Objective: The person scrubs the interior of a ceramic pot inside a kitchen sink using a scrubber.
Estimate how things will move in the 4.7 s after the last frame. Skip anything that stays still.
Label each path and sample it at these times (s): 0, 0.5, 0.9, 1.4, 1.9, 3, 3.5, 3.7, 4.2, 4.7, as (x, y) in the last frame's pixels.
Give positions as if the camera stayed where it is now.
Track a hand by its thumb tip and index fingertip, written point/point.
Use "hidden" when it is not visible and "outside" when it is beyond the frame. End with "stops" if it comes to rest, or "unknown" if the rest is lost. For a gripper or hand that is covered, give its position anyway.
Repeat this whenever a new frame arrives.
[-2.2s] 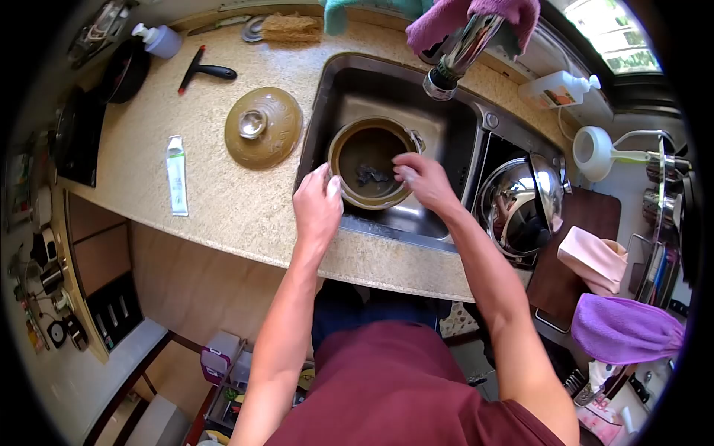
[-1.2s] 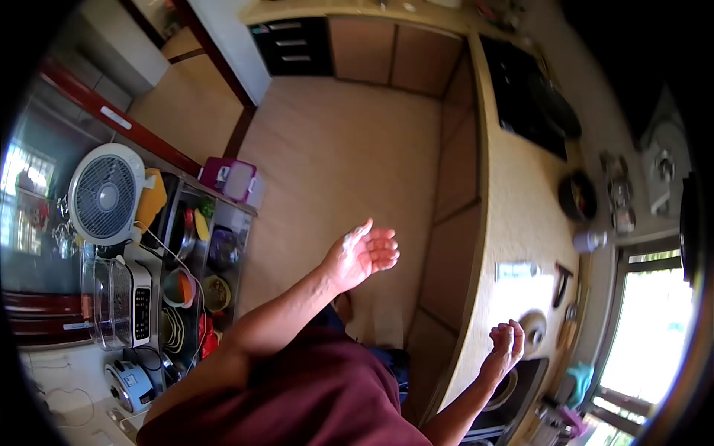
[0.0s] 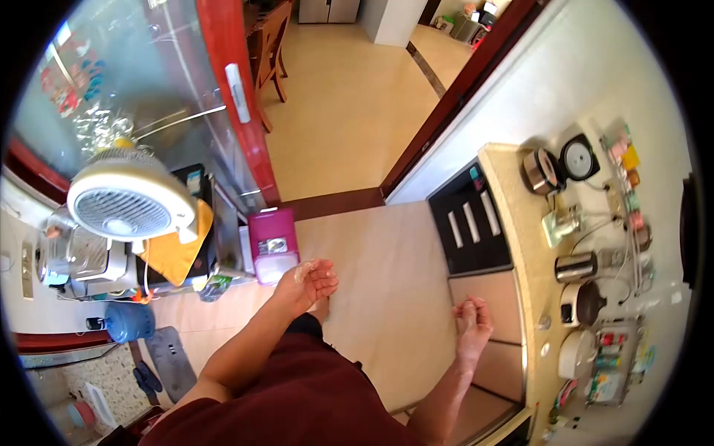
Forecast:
left hand: (315, 257)/(329, 263) (350, 99)/(360, 105) (359, 45)/(365, 49) (376, 24)/(380, 27) (408, 25)/(412, 28) (441, 31)/(444, 35) (452, 34)/(454, 38) (450, 34)/(452, 38) (448, 34)/(451, 38) (445, 32)/(446, 36)
right hand: (469, 302)/(467, 297) (454, 124)/(451, 121) (395, 24)/(392, 23) (403, 21)/(403, 21) (449, 51)/(449, 51) (457, 62)/(457, 63) (460, 70)/(458, 71) (459, 68)/(458, 70) (456, 70)/(455, 72) (449, 56)/(450, 57)

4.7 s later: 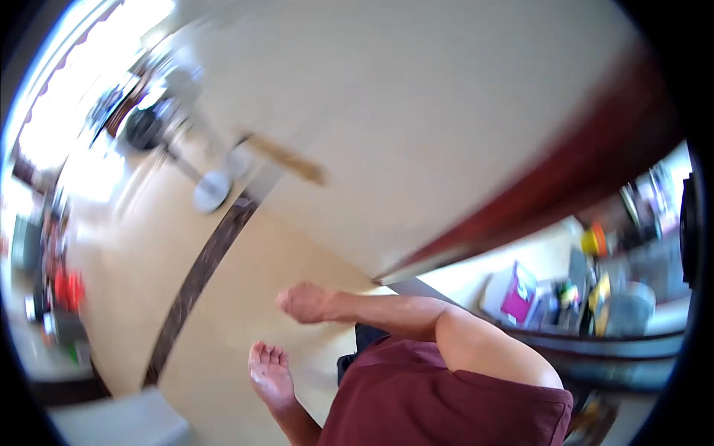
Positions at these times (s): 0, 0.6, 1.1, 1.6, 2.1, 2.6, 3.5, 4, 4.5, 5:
left hand: (250, 354)/(258, 346) (504, 273)/(508, 277) (554, 180)/(556, 186) (589, 152)/(590, 156) (619, 164)/(619, 168) (621, 167)/(621, 169) (611, 171)/(607, 166) stops
right hand: (294, 310)/(291, 308) (544, 268)/(542, 265) (593, 226)/(592, 226) (613, 215)/(613, 215) (632, 209)/(632, 209) (635, 198)/(635, 197) (608, 179)/(606, 180) (602, 177)/(601, 178) (605, 177)/(603, 179) (607, 175)/(606, 176)

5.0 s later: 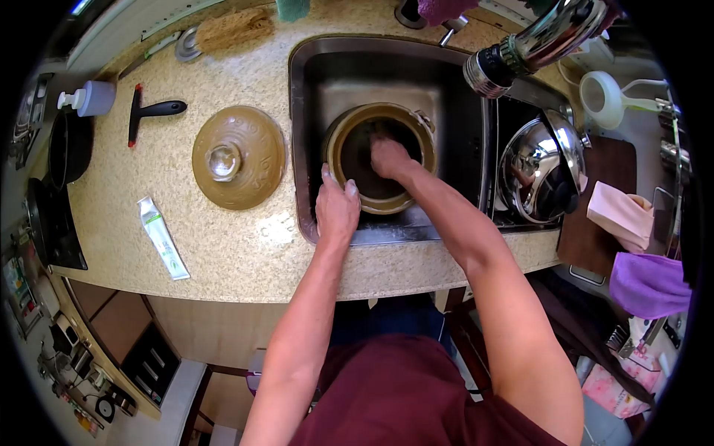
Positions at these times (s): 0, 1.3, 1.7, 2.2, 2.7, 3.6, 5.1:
gray scrubber: (377, 134) hidden (364, 134) (383, 159) (375, 150) (382, 148) (371, 130)
left hand: (350, 182)/(323, 165) (353, 183)/(340, 174) (351, 182)/(338, 174) (355, 185)/(329, 163) (357, 185)/(343, 175) (357, 185)/(343, 174) (358, 186)/(329, 163)
right hand: (376, 146)/(375, 139) (350, 179)/(350, 178) (366, 163)/(367, 163) (378, 170)/(381, 169) (369, 174)/(370, 170) (375, 166)/(374, 156) (370, 151)/(365, 142)

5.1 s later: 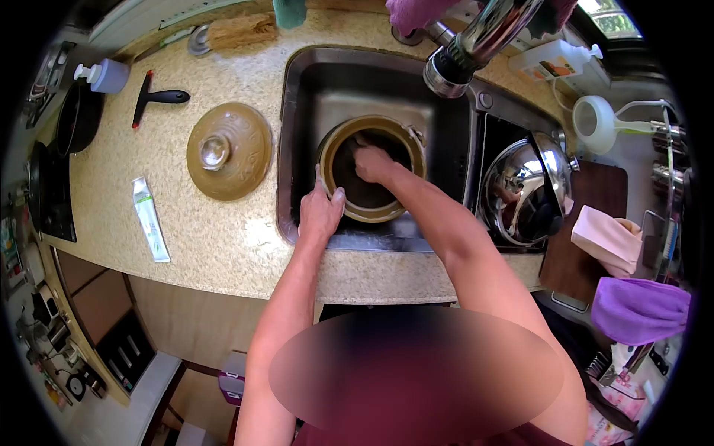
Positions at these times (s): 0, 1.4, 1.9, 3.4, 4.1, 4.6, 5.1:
gray scrubber: (360, 142) (373, 141) (351, 170) (379, 140) hidden hidden (341, 171)
right hand: (358, 161)/(354, 152) (370, 165)/(371, 165) (351, 174)/(348, 168) (371, 165)/(373, 165) (352, 152)/(353, 149) (342, 161)/(341, 161) (346, 168)/(340, 164)

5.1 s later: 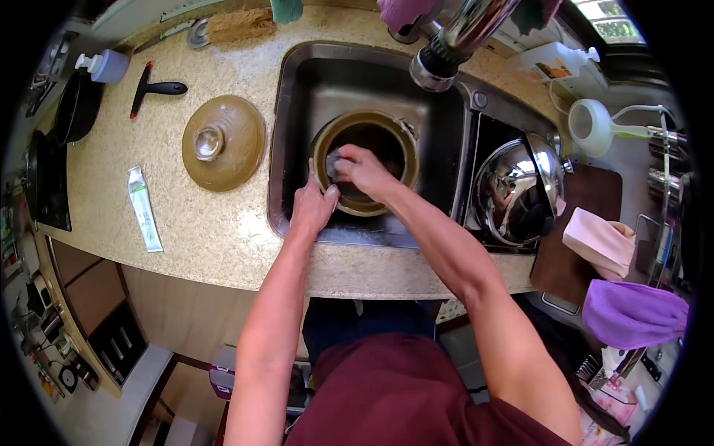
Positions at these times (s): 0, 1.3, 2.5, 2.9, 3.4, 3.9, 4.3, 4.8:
gray scrubber: (332, 165) (390, 77) (410, 89) (369, 141) (347, 140) (336, 194) hidden hidden
left hand: (333, 190)/(310, 164) (333, 189)/(307, 161) (334, 189)/(307, 162) (332, 182)/(304, 163) (315, 183)/(303, 163) (318, 174)/(314, 164) (325, 174)/(315, 160) (341, 179)/(340, 153)
right hand: (338, 163)/(333, 159) (409, 66)/(399, 59) (416, 74)/(409, 60) (379, 127)/(371, 124) (354, 136)/(351, 133) (333, 177)/(334, 181) (335, 187)/(337, 190) (379, 169)/(378, 172)

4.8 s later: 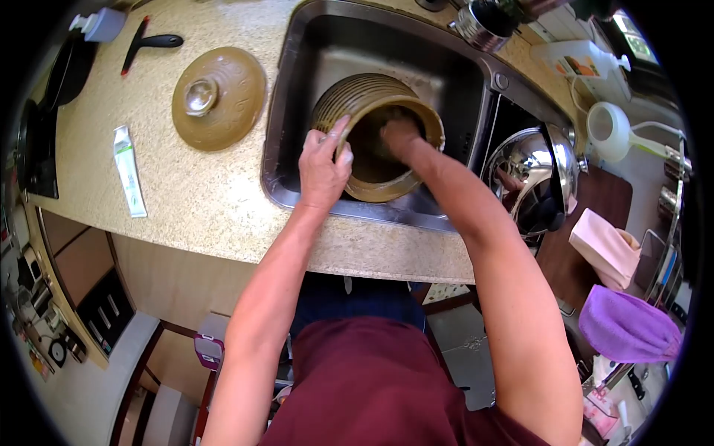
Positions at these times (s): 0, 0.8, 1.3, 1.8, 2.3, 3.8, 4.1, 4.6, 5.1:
brown ceramic pot: (380, 140) (381, 141) (381, 141) (386, 142) (386, 144) (368, 130) stops
left hand: (346, 144)/(348, 116) (348, 146)/(349, 118) (350, 147)/(351, 119) (348, 150)/(347, 119) (350, 153)/(348, 122) (325, 146)/(308, 126) (322, 142)/(309, 139) stops
right hand: (385, 139)/(383, 142) (371, 156)/(372, 154) (389, 150)/(390, 150) (371, 149)/(371, 149) (384, 126)/(383, 127) (346, 121)/(349, 121) (351, 111)/(348, 118) (345, 131)/(347, 134) (351, 123)/(352, 127)

